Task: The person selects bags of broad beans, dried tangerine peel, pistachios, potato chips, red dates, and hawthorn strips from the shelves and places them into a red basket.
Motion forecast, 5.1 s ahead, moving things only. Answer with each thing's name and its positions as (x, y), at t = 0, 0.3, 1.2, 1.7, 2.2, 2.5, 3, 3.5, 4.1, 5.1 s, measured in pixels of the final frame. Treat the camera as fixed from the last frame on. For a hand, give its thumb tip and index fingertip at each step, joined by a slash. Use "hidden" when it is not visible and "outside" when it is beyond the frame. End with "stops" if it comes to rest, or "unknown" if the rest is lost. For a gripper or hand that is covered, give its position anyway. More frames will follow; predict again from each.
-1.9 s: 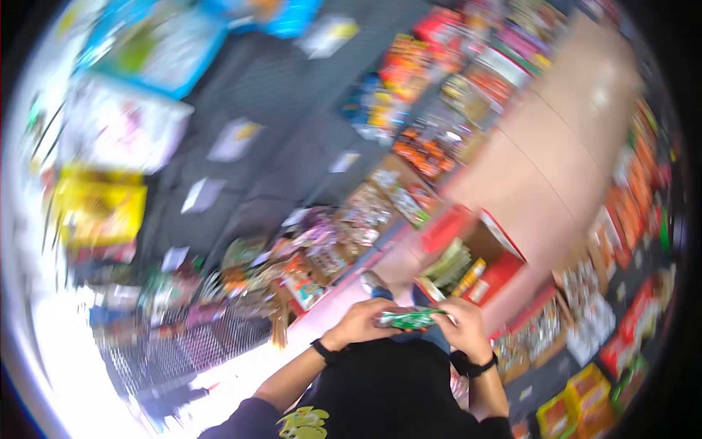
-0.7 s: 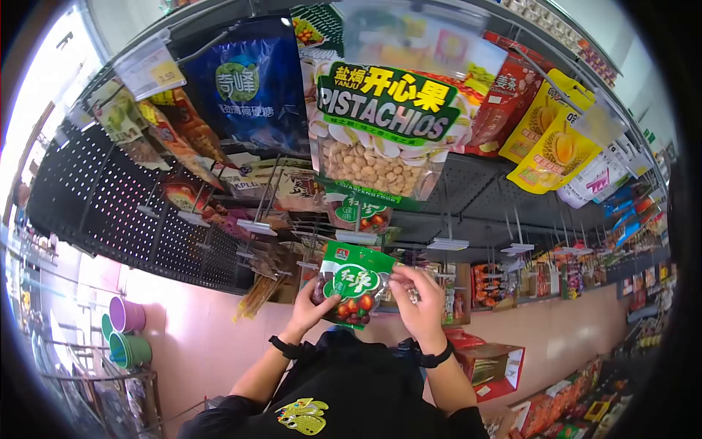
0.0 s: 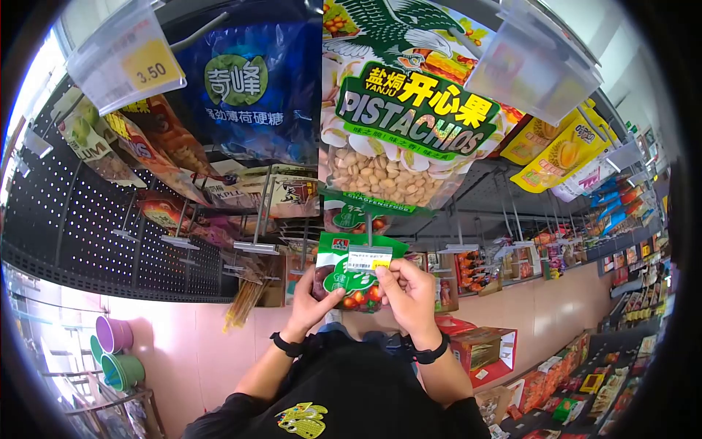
green bag of red dates: (355, 273) (356, 270) (359, 234) (353, 225) (360, 216) (358, 224) stops
yellow bag of crispy snacks: (484, 364) (484, 364) (484, 364) (484, 364) (484, 364) (484, 364) (490, 363) (516, 370) (493, 331) (538, 331)
green bags of seedless raisins: (478, 357) (478, 357) (478, 357) (478, 357) (478, 357) (478, 357) (478, 357) (478, 357) (478, 359) (546, 353)
left hand: (343, 291)/(333, 269) (345, 286)/(334, 265) (347, 254)/(339, 233) (339, 242)/(332, 230) (359, 259)/(331, 247) (408, 316)/(405, 314) (474, 359)/(473, 353) (497, 369)/(506, 359) (485, 342)/(481, 335) (527, 365)/(540, 337)
right hand: (379, 271)/(378, 275) (379, 270)/(379, 275) (386, 276)/(384, 272) (446, 333)/(443, 334) (468, 364)/(466, 364) (480, 371)/(476, 372) (483, 364)/(477, 369) (521, 369)/(515, 372) (479, 361)/(473, 367) (549, 357)/(547, 360)

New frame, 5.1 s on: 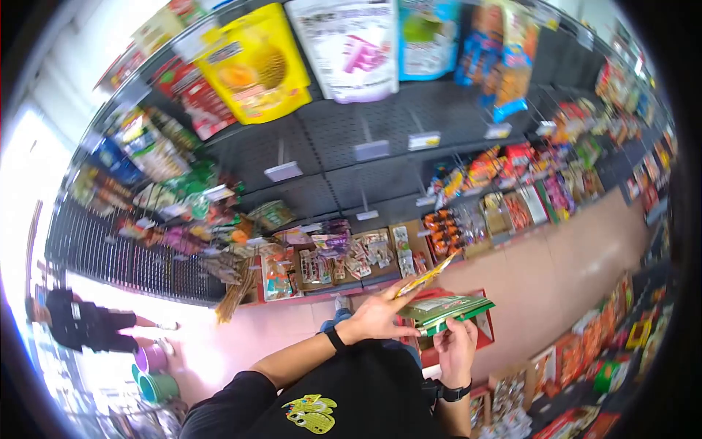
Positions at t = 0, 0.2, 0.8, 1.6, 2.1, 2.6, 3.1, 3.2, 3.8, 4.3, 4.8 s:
yellow bag of crispy snacks: (426, 278) (399, 280) (311, 238) hidden hidden (238, 245) (242, 252) (242, 252) (264, 231) (284, 221) (301, 211)
green bags of seedless raisins: (448, 312) (420, 302) (286, 259) (247, 230) (245, 223) (254, 185) (260, 176) (260, 175) (252, 165) stops
left hand: (417, 329)/(423, 285) (391, 318)/(396, 287) (280, 286)/(281, 276) (239, 256)/(242, 247) (238, 253)/(241, 243) (236, 256)/(239, 250) (235, 265)/(239, 261) (235, 265)/(240, 261) (253, 243)/(258, 237) (267, 243)/(260, 208) (276, 255)/(278, 243)
right hand: (454, 318)/(449, 323) (420, 312)/(415, 316) (317, 277)/(326, 261) (256, 250)/(264, 239) (257, 246)/(264, 236) (262, 205)/(270, 198) (266, 194)/(273, 188) (268, 194)/(275, 188) (278, 254)/(285, 248) (293, 250)/(303, 240) (298, 240)/(310, 227)

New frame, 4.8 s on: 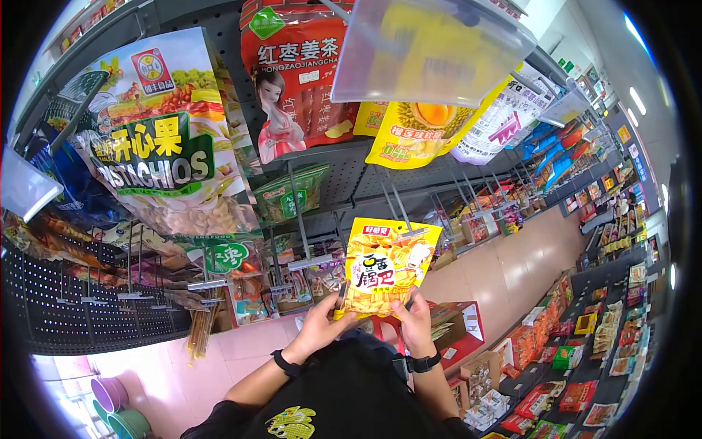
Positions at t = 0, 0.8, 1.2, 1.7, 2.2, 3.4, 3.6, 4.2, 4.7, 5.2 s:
yellow bag of crispy snacks: (386, 267) (374, 233) (358, 200) (357, 182) stops
white bag of pistachios: hidden hidden hidden hidden (442, 331) (500, 332) (493, 328) (467, 314) (437, 297) (448, 300)
white bag of pistachios: hidden hidden hidden hidden (445, 336) (491, 329) (489, 328) (457, 309) (471, 300) (477, 304)
left hand: (353, 317)/(349, 301) (356, 272)/(353, 264) (349, 234)/(345, 229) (351, 259)/(340, 249) (359, 347)/(356, 345) (464, 337)/(469, 318) (475, 335)/(483, 312) (454, 315)/(447, 300) (437, 319)/(432, 302) (443, 321)/(436, 308)
right hand: (394, 301)/(398, 283) (399, 265)/(410, 251) (437, 330)/(444, 324) (450, 362)/(449, 362) (438, 336)/(433, 345) (489, 336)/(482, 336) (494, 339)/(487, 338) (468, 339)/(474, 311) (475, 323)/(477, 307) (482, 328)/(482, 312)

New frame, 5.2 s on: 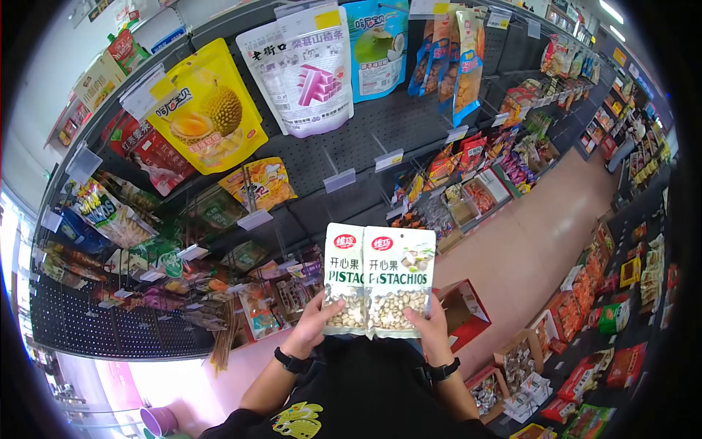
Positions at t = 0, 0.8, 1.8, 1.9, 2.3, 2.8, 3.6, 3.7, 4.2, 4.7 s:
white bag of pistachios: (347, 279) (330, 249) (327, 228) (330, 221) (330, 210) (323, 181) (317, 159) stops
white bag of pistachios: (399, 281) (357, 294) (380, 244) (383, 242) (386, 238) (373, 240) (350, 234) (350, 229) (344, 220) (342, 211)
left hand: (342, 301)/(345, 289) (358, 327)/(346, 302) (325, 255)/(328, 246) (328, 250)/(330, 240) (328, 237)/(332, 228) (324, 201)/(327, 198) (313, 246)/(326, 246) (325, 261)/(335, 253) (331, 261)/(334, 248) (329, 252)/(332, 242)
right hand: (406, 309)/(414, 290) (374, 320)/(379, 299) (381, 271)/(391, 255) (384, 268)/(395, 250) (386, 265)/(396, 245) (376, 265)/(387, 251) (359, 257)/(368, 242) (357, 252)/(366, 237) (352, 243)/(361, 227) (359, 237)/(370, 222)

